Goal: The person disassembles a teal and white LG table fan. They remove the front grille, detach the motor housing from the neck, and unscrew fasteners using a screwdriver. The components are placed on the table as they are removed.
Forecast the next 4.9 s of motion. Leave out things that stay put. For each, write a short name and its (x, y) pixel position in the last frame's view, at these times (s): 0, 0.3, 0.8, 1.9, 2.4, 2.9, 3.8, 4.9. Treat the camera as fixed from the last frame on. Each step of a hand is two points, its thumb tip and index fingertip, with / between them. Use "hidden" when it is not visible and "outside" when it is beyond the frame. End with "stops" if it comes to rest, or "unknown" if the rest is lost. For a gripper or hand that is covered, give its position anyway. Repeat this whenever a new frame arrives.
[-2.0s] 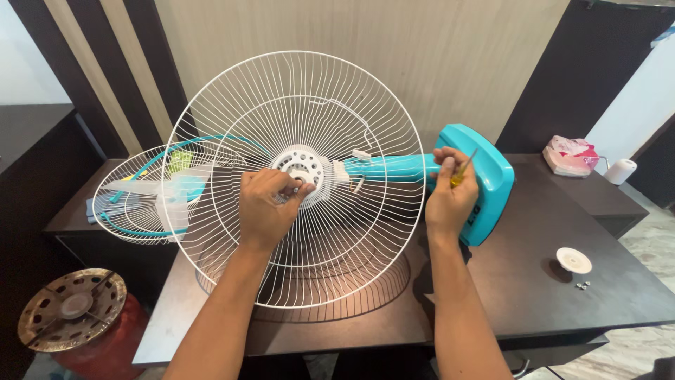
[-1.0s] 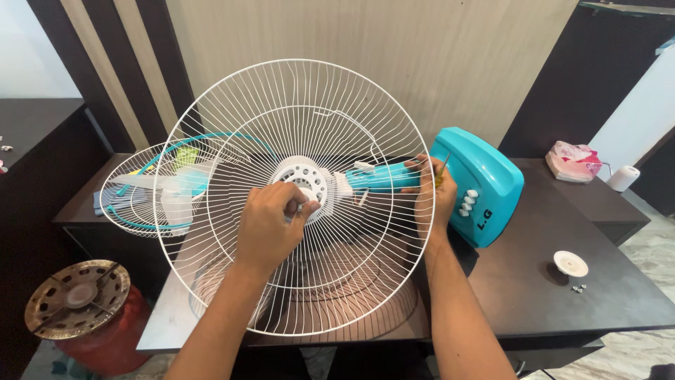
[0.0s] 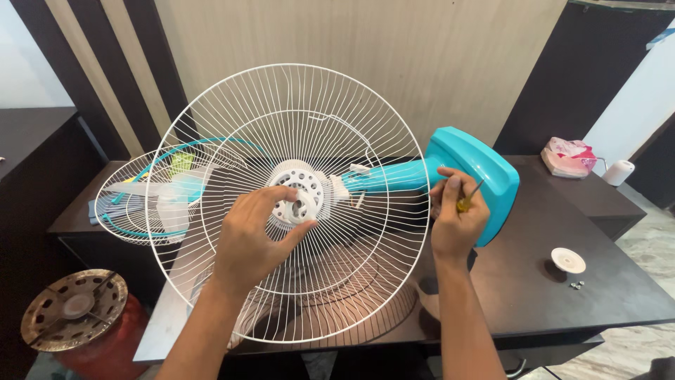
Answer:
white wire rear fan grille: (291, 196) (291, 196) (291, 196) (291, 196) (306, 203) (288, 197) stops
white plastic lock ring: (298, 208) (350, 210) (556, 224) (535, 276) stops
yellow-handled screwdriver: (467, 198) (468, 218) (648, 252) (586, 270) (464, 217) (427, 218) (401, 210) (396, 189)
left hand: (317, 228)/(296, 198) (371, 233)/(349, 198) (580, 257)/(586, 236) (564, 287)/(555, 262) (251, 179)/(235, 178) (159, 246)/(188, 230) (153, 253)/(182, 235) (145, 264)/(174, 243)
right hand: (452, 176)/(439, 173) (427, 203)/(428, 191) (599, 234)/(602, 221) (562, 257)/(562, 264) (447, 203)/(432, 202) (413, 202)/(421, 178) (410, 186)/(394, 188) (407, 166)/(387, 165)

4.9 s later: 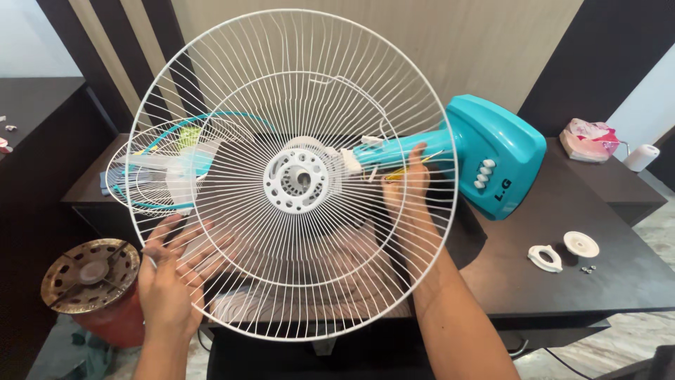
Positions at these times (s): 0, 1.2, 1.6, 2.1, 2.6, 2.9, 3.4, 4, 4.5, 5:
white wire rear fan grille: (294, 177) (120, 123) (151, 147) (153, 150) (169, 147) (174, 159) stops
yellow-handled screwdriver: (409, 169) (408, 179) (406, 181) (405, 173) (405, 172) (406, 174) (408, 178) (403, 190) (417, 177) (416, 169)
left hand: (149, 238)/(179, 218) (66, 177)/(80, 184) (105, 183)/(117, 193) (129, 186)/(134, 203) (129, 181)/(119, 200) (155, 124)/(147, 129) (272, 135)/(288, 146) (303, 164)/(297, 154) (293, 160)/(290, 153) (287, 156)/(286, 152)
right hand: (422, 146)/(401, 144) (423, 157)/(403, 153) (421, 155)/(397, 153) (423, 146)/(392, 146) (422, 146)/(399, 144) (424, 149)/(403, 151) (432, 153)/(411, 154) (427, 155)/(406, 170) (416, 150)/(396, 170) (390, 163)/(393, 171)

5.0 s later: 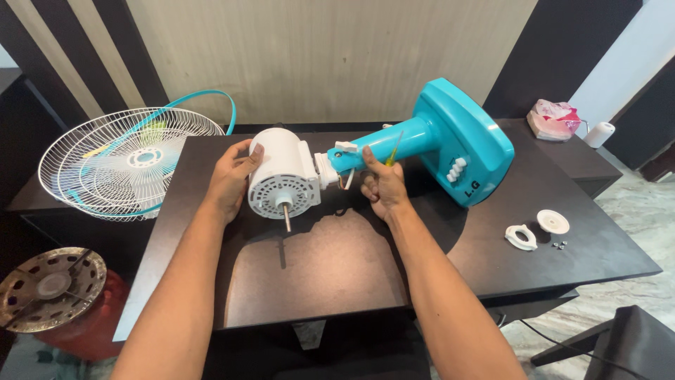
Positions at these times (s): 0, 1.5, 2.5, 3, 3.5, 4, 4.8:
yellow-handled screwdriver: (393, 154) (378, 166) (372, 213) (370, 236) (366, 232) stops
teal and white LG fan body: (378, 146) (351, 152) (353, 152) (355, 155) (352, 154) (364, 157) (359, 160)
left hand: (260, 147)/(259, 142) (223, 143)/(233, 138) (225, 138)/(231, 138) (221, 140)/(225, 146) (264, 138)/(254, 131) (327, 158)/(312, 154) (290, 176)/(294, 169)
right hand: (368, 150)/(371, 157) (342, 167)/(355, 170) (330, 195)/(353, 196) (333, 206)/(348, 200) (330, 169)/(348, 183) (331, 153)/(328, 142) (314, 163)/(317, 152)

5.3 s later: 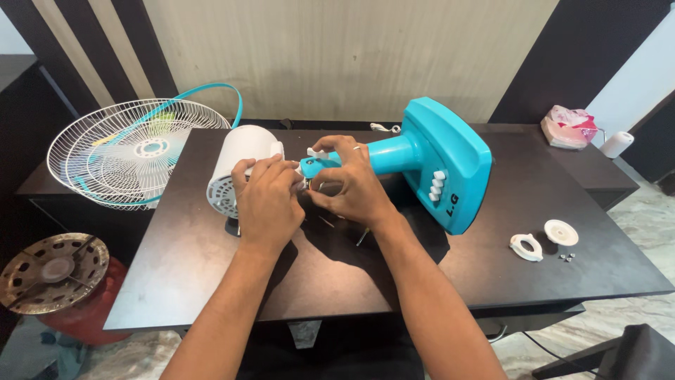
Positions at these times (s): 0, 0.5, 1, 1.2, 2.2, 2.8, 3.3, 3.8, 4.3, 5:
left hand: (293, 187)/(300, 181) (292, 189)/(300, 182) (292, 187)/(299, 183) (292, 188)/(299, 182) (308, 186)/(302, 170) (323, 183)/(313, 128) (323, 185)/(310, 130) (314, 182)/(309, 129) (321, 189)/(322, 172) (343, 230)/(317, 180)
right hand: (312, 199)/(318, 194) (316, 189)/(311, 156) (317, 182)/(316, 143) (323, 182)/(321, 138) (325, 184)/(323, 138) (326, 182)/(323, 132) (325, 181)/(323, 129) (326, 182)/(321, 130) (370, 157)/(360, 131) (352, 150)/(350, 147)

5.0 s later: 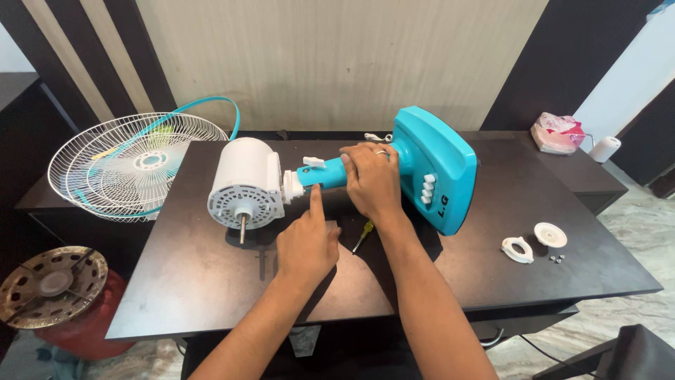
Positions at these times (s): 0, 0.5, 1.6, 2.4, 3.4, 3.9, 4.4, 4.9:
left hand: (338, 235)/(311, 186) (333, 226)/(316, 182) (307, 196)/(295, 168) (306, 196)/(289, 176) (304, 170)/(303, 162) (302, 167)/(303, 162) (300, 164)/(299, 161) (297, 166)/(296, 163)
right hand: (345, 156)/(342, 153) (338, 163)/(342, 153) (324, 183)/(333, 157) (321, 189)/(326, 160) (323, 171)/(323, 169) (323, 171)/(324, 169) (320, 170)/(324, 153) (319, 172)/(318, 162)

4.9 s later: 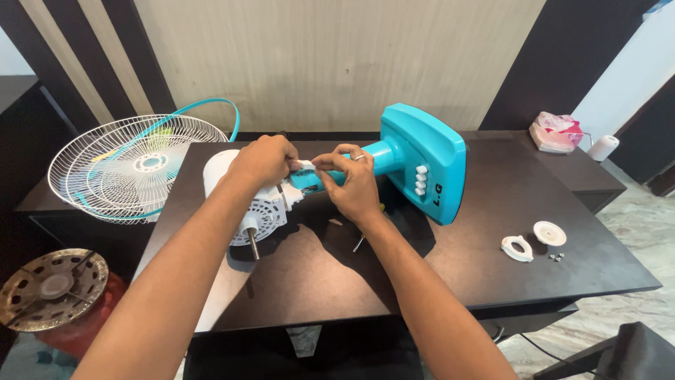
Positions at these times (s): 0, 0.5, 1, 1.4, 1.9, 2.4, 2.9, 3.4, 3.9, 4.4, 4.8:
left hand: (296, 166)/(295, 164) (299, 165)/(298, 162) (303, 168)/(297, 164) (307, 146)/(306, 159) (300, 150)/(300, 147) (299, 152)/(302, 147) (300, 151)/(306, 147) (301, 152)/(301, 150) (302, 154)/(313, 145) (300, 159)/(304, 150) (303, 167)/(311, 157)
right hand: (317, 172)/(315, 162) (313, 172)/(319, 168) (316, 166)/(320, 161) (324, 158)/(326, 153) (325, 167)/(325, 154) (322, 180)/(317, 155) (319, 170)/(320, 152) (326, 170)/(323, 156) (305, 183)/(315, 159) (316, 173)/(316, 162) (315, 169)/(317, 160)

